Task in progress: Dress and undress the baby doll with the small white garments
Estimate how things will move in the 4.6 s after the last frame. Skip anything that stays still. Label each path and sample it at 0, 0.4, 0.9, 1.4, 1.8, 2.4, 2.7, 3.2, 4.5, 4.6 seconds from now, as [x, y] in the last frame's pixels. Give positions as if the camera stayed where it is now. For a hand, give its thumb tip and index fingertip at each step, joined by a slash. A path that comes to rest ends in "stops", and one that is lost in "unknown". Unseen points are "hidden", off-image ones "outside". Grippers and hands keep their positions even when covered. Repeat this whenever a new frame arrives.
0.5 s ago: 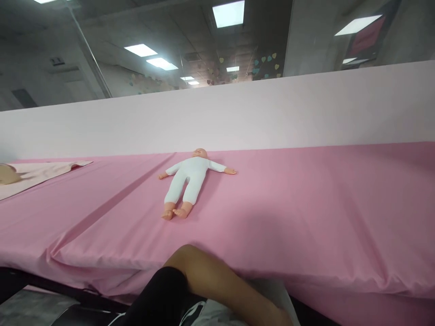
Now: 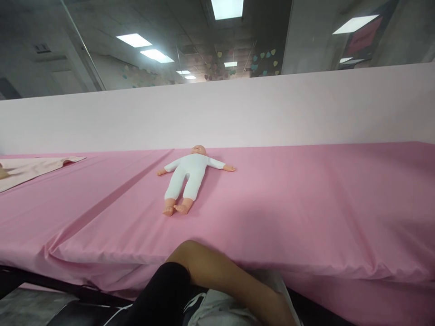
white printed baby shirt: hidden [320, 209] [302, 181] [236, 170] [239, 172] [231, 175] [226, 165] [233, 162] [243, 186] [243, 183]

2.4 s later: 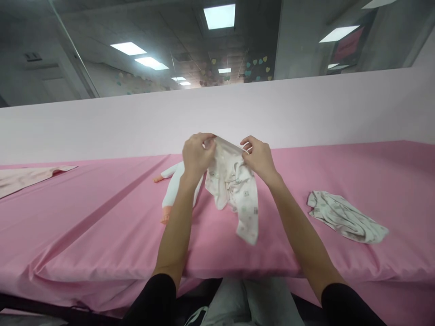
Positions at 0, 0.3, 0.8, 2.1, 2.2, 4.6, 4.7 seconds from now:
baby doll with white cloth body: [179, 177] [179, 177] [179, 177] [179, 177] [179, 177] hidden [170, 153]
white printed baby shirt: [233, 181] [228, 171] [238, 169] [244, 190] stops
left hand: [211, 142]/[217, 139] [189, 140]/[198, 136] [181, 140]/[197, 133] [212, 173]/[215, 172] [215, 174]/[217, 170] unknown
right hand: [247, 154]/[240, 145] [259, 147]/[253, 143] [298, 133]/[298, 128] [272, 163]/[273, 165] [269, 165]/[268, 163] [218, 183]/[217, 187] unknown

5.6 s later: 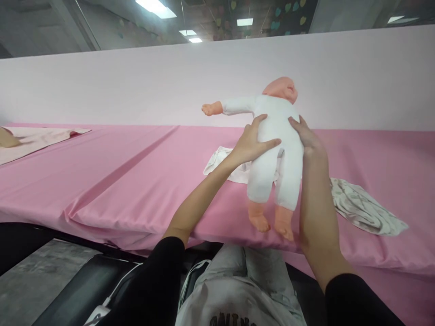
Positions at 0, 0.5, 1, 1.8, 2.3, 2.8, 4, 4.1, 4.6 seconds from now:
baby doll with white cloth body: [277, 131] [253, 151] [249, 160] [247, 160] [249, 162] stops
white printed baby shirt: [232, 167] [232, 167] [232, 167] [232, 167] [223, 165] [221, 165] [218, 162] [219, 162] [222, 162]
left hand: [281, 140]/[269, 113] [253, 165]/[244, 142] [234, 157]/[228, 145] [222, 148]/[226, 138] [219, 157]/[217, 155] [224, 148]/[225, 155] [226, 150]/[222, 140] [223, 150]/[222, 139] [219, 148]/[223, 144]
right hand: [289, 118]/[298, 112] [257, 145]/[266, 139] [253, 153]/[260, 149] [222, 152]/[225, 143] [228, 143]/[232, 140] [228, 148]/[231, 140] [225, 144]/[228, 139] [224, 145]/[227, 140] [237, 149]/[232, 146]

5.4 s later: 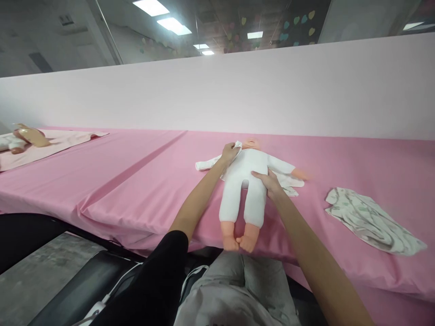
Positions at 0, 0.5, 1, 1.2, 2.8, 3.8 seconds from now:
white printed baby shirt: [228, 160] [225, 161] [242, 161] [241, 162] [260, 169] [245, 165]
left hand: [239, 149]/[237, 150] [245, 148]/[249, 147] [269, 161]/[275, 159] [266, 167]/[266, 171] [260, 162]/[257, 166] [272, 158]/[279, 155]
right hand: [252, 173]/[257, 166] [249, 172]/[254, 166] [263, 167]/[258, 172] [267, 173]/[262, 179] [292, 148]/[291, 153] [292, 149]/[288, 144]

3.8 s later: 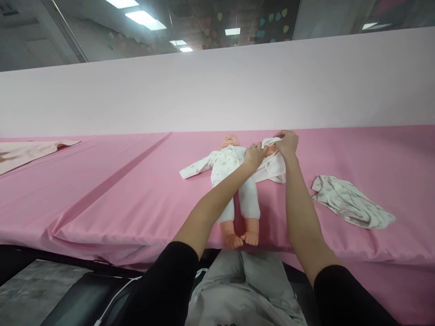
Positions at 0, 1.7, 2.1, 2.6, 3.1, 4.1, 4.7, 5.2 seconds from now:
baby doll with white cloth body: [232, 165] [235, 167] [235, 167] [235, 167] [234, 166] [235, 166] [240, 160] [239, 159]
white printed baby shirt: [235, 163] [243, 160] [240, 165] [239, 167] [235, 164] [230, 166] [234, 157] [233, 155]
right hand: [278, 143]/[274, 139] [262, 150]/[261, 146] [258, 160]/[255, 155] [244, 153]/[250, 155] [240, 149]/[242, 154] [227, 154]/[224, 153] [256, 162]/[256, 164] unknown

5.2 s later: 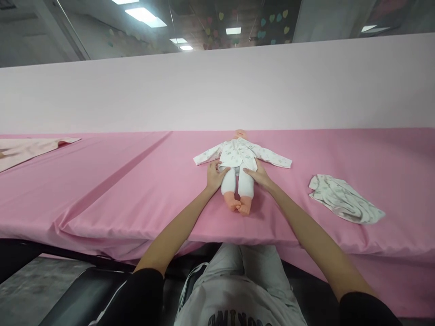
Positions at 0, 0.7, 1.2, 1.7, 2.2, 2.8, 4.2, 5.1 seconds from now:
baby doll with white cloth body: [239, 158] [240, 157] [239, 158] [239, 167] stops
white printed baby pants: [343, 199] [343, 199] [302, 178] [237, 145] [247, 149] [241, 148] [236, 166] [239, 159]
left hand: [229, 168]/[223, 162] [230, 169]/[226, 163] [229, 170]/[227, 164] [224, 161]/[219, 155] [259, 118]/[257, 110] [204, 122]/[205, 117] [220, 125]/[229, 129] [223, 119]/[234, 120]

